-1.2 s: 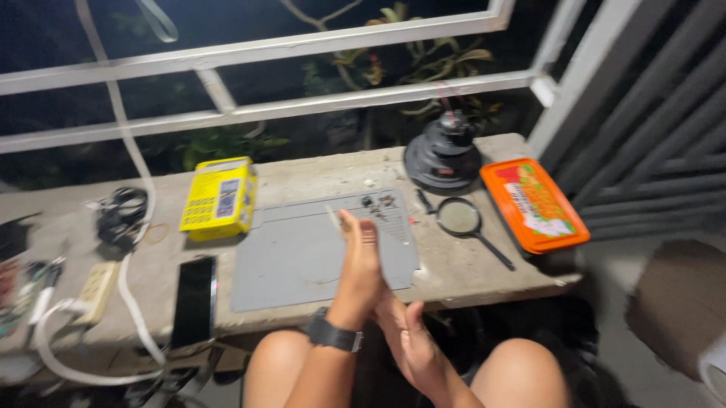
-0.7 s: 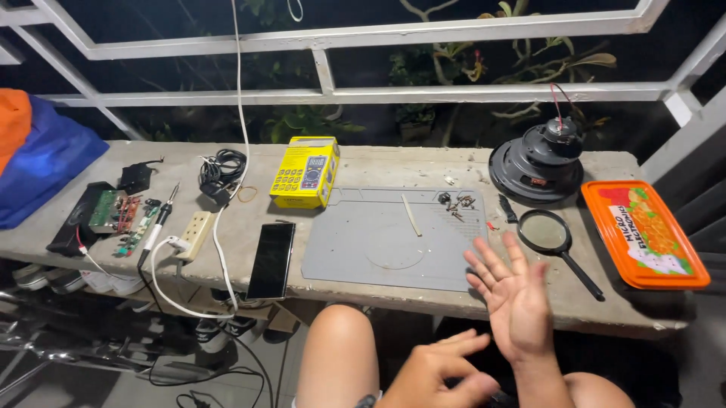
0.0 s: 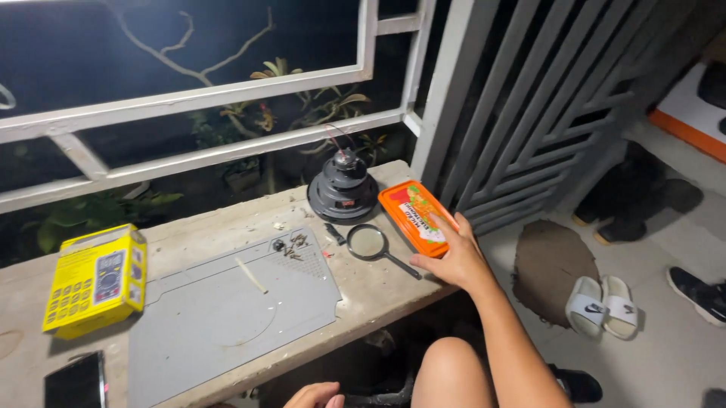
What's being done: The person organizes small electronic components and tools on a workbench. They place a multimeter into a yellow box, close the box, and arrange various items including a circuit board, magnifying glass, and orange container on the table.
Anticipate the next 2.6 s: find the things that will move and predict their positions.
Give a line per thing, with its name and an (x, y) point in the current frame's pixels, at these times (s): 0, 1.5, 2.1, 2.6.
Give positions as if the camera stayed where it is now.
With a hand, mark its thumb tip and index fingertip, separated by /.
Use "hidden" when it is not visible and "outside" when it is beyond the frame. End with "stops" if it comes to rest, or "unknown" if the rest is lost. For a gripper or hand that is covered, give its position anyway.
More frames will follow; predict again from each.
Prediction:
orange-lidded plastic container: (420, 220) (46, 269) (18, 274) outside
left hand: (341, 395)/(342, 390) outside (20, 289)/(43, 292) outside/(0, 392)
right hand: (413, 263)/(431, 216) (71, 300)/(103, 261) (22, 274)/(77, 258) (110, 304)/(118, 291)

